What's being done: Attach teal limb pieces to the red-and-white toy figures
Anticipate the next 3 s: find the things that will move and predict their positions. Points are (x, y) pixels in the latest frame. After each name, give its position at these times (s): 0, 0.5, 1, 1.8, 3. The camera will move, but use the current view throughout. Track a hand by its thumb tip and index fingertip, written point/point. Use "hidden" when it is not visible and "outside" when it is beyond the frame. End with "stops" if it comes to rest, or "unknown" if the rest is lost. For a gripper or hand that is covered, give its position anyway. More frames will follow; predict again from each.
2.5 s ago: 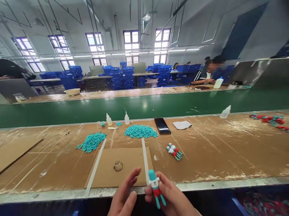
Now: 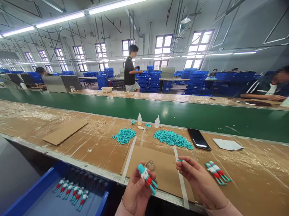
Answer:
red, white and teal toy figure: (147, 178) (140, 177) (141, 179) (141, 180) (165, 193)
teal limb piece: (180, 160) (169, 163) (153, 162) (151, 162) (168, 183)
left hand: (144, 179)/(142, 165) (132, 169)/(139, 167) (140, 177)/(138, 171) (141, 179)/(139, 174) (166, 196)/(161, 181)
right hand: (184, 162)/(179, 159) (171, 163)/(167, 161) (157, 160)/(152, 163) (156, 160)/(152, 165) (169, 178)/(167, 184)

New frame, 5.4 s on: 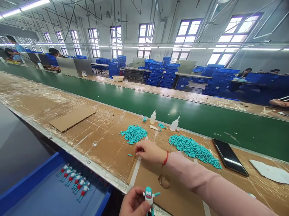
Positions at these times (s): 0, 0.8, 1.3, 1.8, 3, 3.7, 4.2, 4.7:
red, white and teal toy figure: hidden hidden (147, 203) (151, 208) outside outside outside (115, 164)
teal limb piece: hidden hidden (156, 201) (162, 212) hidden hidden hidden (122, 165)
teal limb piece: (130, 155) (140, 151) (168, 170) (171, 180) outside outside outside (117, 158)
right hand: (139, 154)/(138, 155) (141, 150)/(140, 151) (169, 168)/(166, 171) (176, 177)/(170, 180) outside outside outside (288, 212)/(275, 211)

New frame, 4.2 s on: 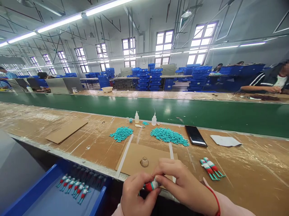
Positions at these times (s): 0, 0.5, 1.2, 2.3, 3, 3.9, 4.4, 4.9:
red, white and teal toy figure: (152, 186) (106, 160) (101, 155) stops
red, white and teal toy figure: (208, 169) (208, 169) (188, 172) (131, 180) (130, 175) (142, 174) (146, 177) (143, 178)
teal limb piece: hidden (112, 160) (106, 155) stops
teal limb piece: (155, 179) (106, 154) (102, 150) stops
teal limb piece: hidden hidden hidden (181, 142) (149, 157) (146, 160) (146, 167) (144, 171)
left hand: (158, 186)/(157, 184) (109, 157)/(108, 159) (145, 188)/(149, 180) (126, 165)/(137, 169) (126, 168)/(130, 166) (140, 173)/(140, 169) (144, 177)/(143, 173) (141, 178)/(141, 173)
right hand: (154, 174)/(157, 186) (212, 159)/(211, 163) (185, 168)/(186, 176) (179, 142)/(180, 144) (149, 153)/(148, 158) (145, 155)/(144, 162) (145, 163)/(145, 169) (144, 167)/(143, 172)

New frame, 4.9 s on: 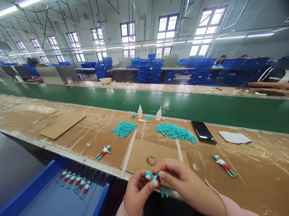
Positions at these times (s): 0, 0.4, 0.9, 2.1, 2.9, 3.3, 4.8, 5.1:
red, white and teal toy figure: (156, 182) (134, 173) (127, 175) (138, 177) (142, 178) (156, 181) (138, 175) (111, 159)
teal limb piece: (157, 175) (137, 166) (130, 169) hidden (150, 182) hidden (146, 181) (116, 160)
teal limb piece: hidden hidden hidden (152, 155) (152, 157) (160, 168) (139, 167) (109, 154)
left hand: (153, 183)/(151, 175) (124, 163)/(137, 159) (120, 166)/(132, 161) (141, 173)/(142, 165) (144, 175)/(141, 177) (160, 188)/(159, 184) (140, 175)/(139, 175) (112, 157)/(110, 156)
right hand: (158, 172)/(155, 176) (143, 135)/(140, 137) (128, 135)/(128, 135) (156, 153)/(151, 157) (157, 155)/(153, 159) (158, 161)/(156, 167) (181, 173)/(169, 160) (216, 172)/(206, 166)

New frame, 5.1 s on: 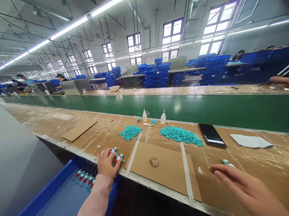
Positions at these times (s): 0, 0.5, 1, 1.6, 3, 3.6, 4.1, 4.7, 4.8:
red, white and teal toy figure: (118, 160) (114, 150) stops
red, white and teal toy figure: (231, 166) (236, 170) (165, 183) (153, 184) (141, 180) (140, 178) (147, 176) (149, 179) (149, 180)
teal limb piece: (123, 161) (119, 150) stops
teal limb piece: (116, 154) (114, 151) (111, 148) stops
teal limb piece: hidden hidden hidden (189, 143) (159, 156) (154, 159) (153, 166) (153, 173) (153, 173)
left hand: (118, 158)/(117, 157) (116, 146)/(112, 141) (164, 180)/(160, 177) (148, 180)/(150, 167) (139, 178)/(138, 169) (139, 174)/(139, 169) (145, 175)/(144, 169) (149, 178)/(147, 172) (149, 179)/(147, 173)
right hand: (218, 175)/(211, 170) (234, 171)/(239, 174) (173, 187)/(171, 184) (192, 143)/(190, 146) (160, 154)/(157, 155) (158, 155)/(154, 160) (151, 163)/(152, 170) (152, 169)/(155, 177) (153, 170)/(155, 178)

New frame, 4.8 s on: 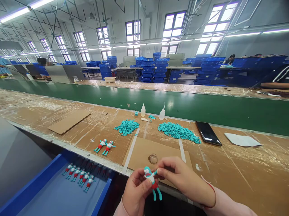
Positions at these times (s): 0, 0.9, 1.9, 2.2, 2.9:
red, white and teal toy figure: (152, 181) (135, 170) (138, 173) (135, 173) (150, 177)
teal limb piece: (155, 172) (136, 166) (145, 170) (143, 177) hidden
teal limb piece: hidden (136, 135) (156, 144) (155, 154) (158, 159)
left hand: (152, 180)/(149, 172) (131, 165)/(135, 160) (136, 173)/(136, 167) (132, 170)/(136, 168) (155, 183)/(152, 177)
right hand: (156, 170)/(157, 177) (143, 137)/(141, 138) (157, 143)/(155, 143) (158, 151)/(154, 155) (157, 154)/(157, 160)

